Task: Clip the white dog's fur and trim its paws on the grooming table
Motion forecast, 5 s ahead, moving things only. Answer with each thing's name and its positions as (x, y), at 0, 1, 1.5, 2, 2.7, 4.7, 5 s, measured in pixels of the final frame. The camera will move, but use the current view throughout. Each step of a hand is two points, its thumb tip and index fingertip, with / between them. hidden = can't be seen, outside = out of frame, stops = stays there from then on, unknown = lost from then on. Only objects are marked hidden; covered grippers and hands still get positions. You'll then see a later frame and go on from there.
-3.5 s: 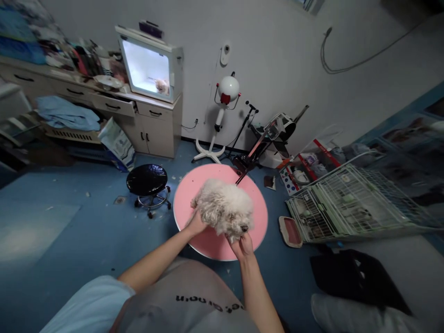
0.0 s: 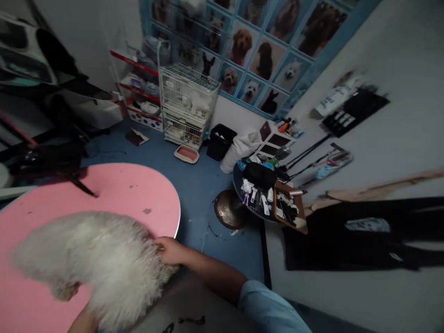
fluffy white dog: (97, 259) hidden hidden (96, 253) (97, 241) (85, 267) (82, 270)
black and white electric clipper: hidden (262, 193) (266, 185) (236, 219) (198, 205) (129, 232) (137, 227)
right hand: (158, 258)/(150, 256) (248, 194)/(247, 191) (269, 185)/(262, 181) (246, 222)/(238, 207) (200, 207)/(199, 200) (112, 239)/(125, 230) (120, 231)/(133, 224)

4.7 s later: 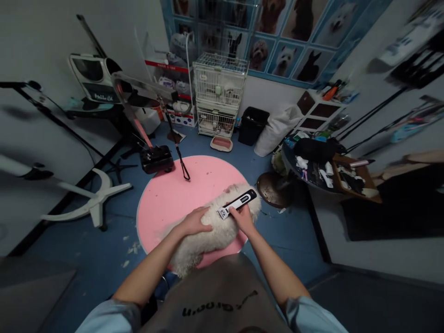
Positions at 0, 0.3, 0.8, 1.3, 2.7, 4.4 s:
fluffy white dog: (212, 229) (210, 231) (206, 231) (204, 234) (199, 236) (198, 235)
black and white electric clipper: (237, 203) (242, 200) (235, 206) (233, 208) (233, 270) (238, 216)
left hand: (212, 228)/(213, 209) (210, 230)/(210, 208) (205, 236)/(203, 209) (195, 220)/(201, 213) (232, 210)/(238, 212) (235, 215)/(241, 208)
right hand: (228, 208)/(232, 203) (232, 203)/(236, 199) (225, 209)/(228, 205) (223, 211)/(226, 207) (237, 268)/(236, 259) (231, 212)/(237, 211)

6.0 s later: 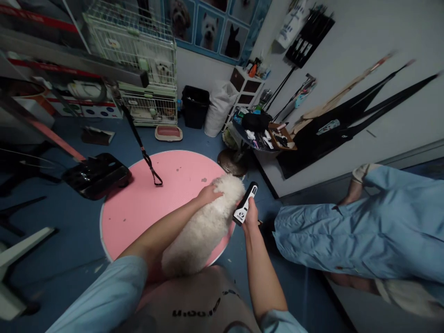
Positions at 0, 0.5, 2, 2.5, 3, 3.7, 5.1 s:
black and white electric clipper: (246, 203) (225, 199) (221, 201) (213, 203) (225, 204) (219, 253) (236, 212)
left hand: (222, 194)/(219, 192) (225, 194)/(220, 195) (208, 230)/(206, 209) (205, 240)/(198, 212) (202, 244)/(195, 216) (204, 205)/(206, 198) (225, 202)/(221, 204)
right hand: (251, 196)/(244, 199) (218, 201)/(223, 198) (217, 202)/(223, 197) (206, 209)/(212, 202) (219, 207)/(224, 201) (215, 254)/(219, 238) (229, 213)/(231, 209)

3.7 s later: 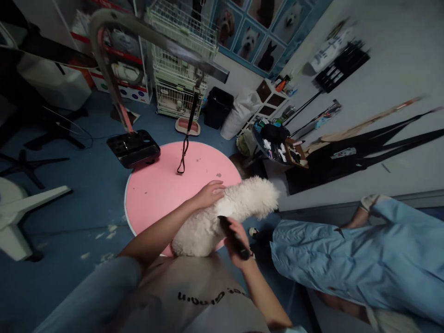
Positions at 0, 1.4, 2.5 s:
black and white electric clipper: (234, 238) (251, 208) (252, 203)
left hand: (222, 195)/(225, 190) (239, 199)/(234, 200) (239, 197)/(234, 200)
right hand: (230, 238)/(235, 225) (245, 208)/(246, 205) (245, 203)/(247, 201)

